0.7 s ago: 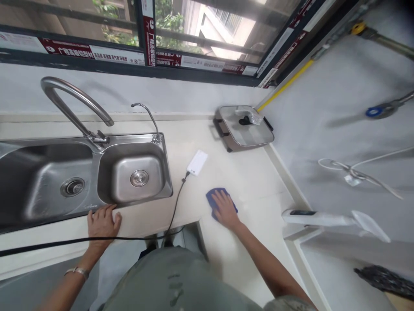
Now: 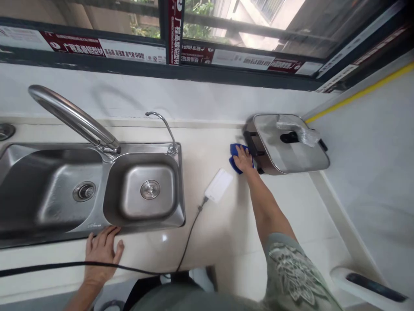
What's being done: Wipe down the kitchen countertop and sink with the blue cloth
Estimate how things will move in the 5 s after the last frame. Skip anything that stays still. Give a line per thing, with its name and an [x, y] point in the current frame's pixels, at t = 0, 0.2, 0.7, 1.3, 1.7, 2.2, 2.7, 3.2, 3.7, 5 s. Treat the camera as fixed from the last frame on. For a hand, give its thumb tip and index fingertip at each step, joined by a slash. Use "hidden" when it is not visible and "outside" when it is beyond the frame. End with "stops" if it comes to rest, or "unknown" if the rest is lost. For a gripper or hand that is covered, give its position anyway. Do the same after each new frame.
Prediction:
blue cloth: [239, 158] [237, 148] [190, 159] [192, 174] [207, 148] [191, 139] [190, 167] [205, 150] [237, 166] [240, 255]
right hand: [236, 156]/[238, 147] [230, 147]/[234, 138] [181, 162]/[183, 149] [182, 176]/[188, 163] [198, 147]/[204, 137] [183, 144]/[184, 133] [180, 173]/[180, 159] [201, 153]/[196, 143] [232, 168]/[231, 156] [231, 262]/[231, 238]

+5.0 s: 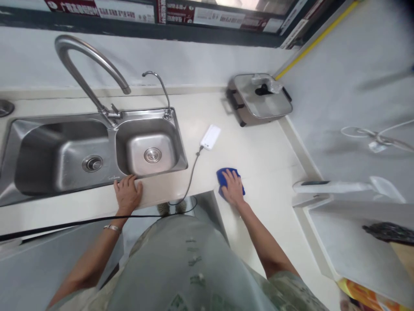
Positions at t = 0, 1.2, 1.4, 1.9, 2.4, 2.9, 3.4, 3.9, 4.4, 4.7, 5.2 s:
blue cloth: [230, 181] [153, 190] [164, 188] [115, 198] [142, 196] [83, 213] [98, 191] [111, 161] [100, 143] [102, 150] [111, 180]
left hand: [140, 183]/[137, 177] [105, 217]/[111, 208] [100, 234]/[107, 226] [113, 261]/[120, 253] [115, 233]/[123, 222] [102, 216]/[90, 204] [110, 192]/[108, 181] [114, 161]/[111, 165] [93, 140]/[90, 141] [109, 151]/[105, 146] [110, 186]/[115, 181]
right hand: [224, 187]/[222, 173] [155, 204]/[145, 190] [168, 202]/[158, 189] [116, 215]/[103, 202] [145, 213]/[131, 201] [107, 210]/[93, 203] [156, 192]/[145, 183] [156, 192]/[145, 183] stops

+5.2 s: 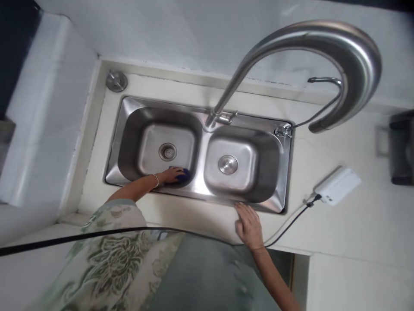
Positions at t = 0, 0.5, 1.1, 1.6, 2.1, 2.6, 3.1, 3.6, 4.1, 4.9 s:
blue cloth: [182, 175] [146, 173] [149, 150] [154, 134] [165, 170] [148, 141] [167, 142] [118, 110] [141, 101] [199, 117]
left hand: [181, 181]/[185, 175] [149, 177]/[151, 170] [145, 150]/[151, 149] [152, 134]/[157, 129] [168, 170]/[164, 165] [151, 140]/[145, 135] [173, 143]/[173, 136] [124, 117]/[117, 105] [137, 100]/[129, 95] [199, 120]/[203, 110]

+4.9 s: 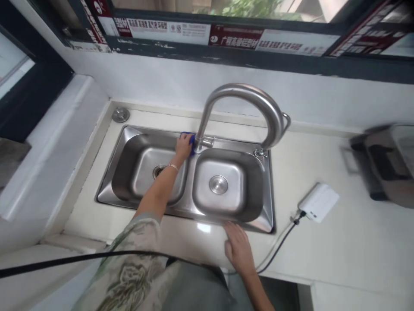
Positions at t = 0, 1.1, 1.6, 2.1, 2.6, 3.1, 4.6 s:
blue cloth: [190, 142] [190, 208] [122, 235] [157, 242] [193, 248] [233, 247] [248, 238]
left hand: [189, 144]/[193, 136] [189, 215]/[193, 204] [123, 233]/[120, 221] unknown
right hand: [230, 241]/[222, 226] [230, 244]/[223, 230] [231, 244]/[224, 230] [230, 242]/[223, 227] [248, 251]/[239, 235] outside outside/[312, 305]

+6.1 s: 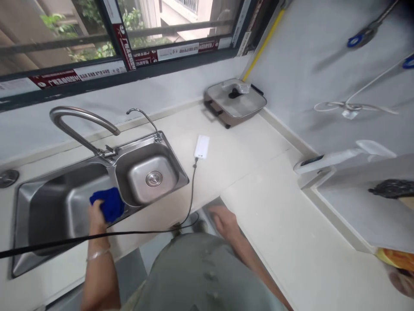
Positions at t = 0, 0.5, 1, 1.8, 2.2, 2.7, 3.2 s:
blue cloth: hidden hidden [263, 205] [273, 199] [261, 186] [243, 176] [267, 143]
right hand: [218, 214]/[208, 211] [229, 209]/[221, 209] [287, 214]/[266, 205] [273, 205]/[270, 199] [251, 189]/[253, 178] [233, 184]/[231, 172] [258, 140]/[262, 136]

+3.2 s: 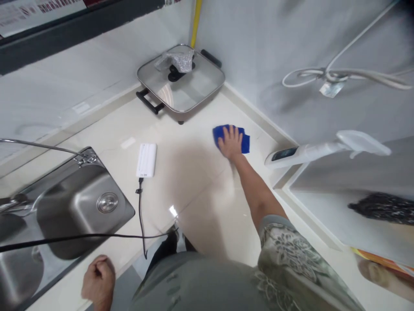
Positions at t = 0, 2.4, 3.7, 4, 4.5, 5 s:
blue cloth: [232, 139] [206, 124] [178, 179] [178, 149] [194, 138] [207, 129]
right hand: [220, 137]/[226, 129] [192, 125]/[197, 115] [169, 191]/[163, 178] [169, 156]/[166, 144] [184, 144]/[183, 132] [193, 129]/[198, 119]

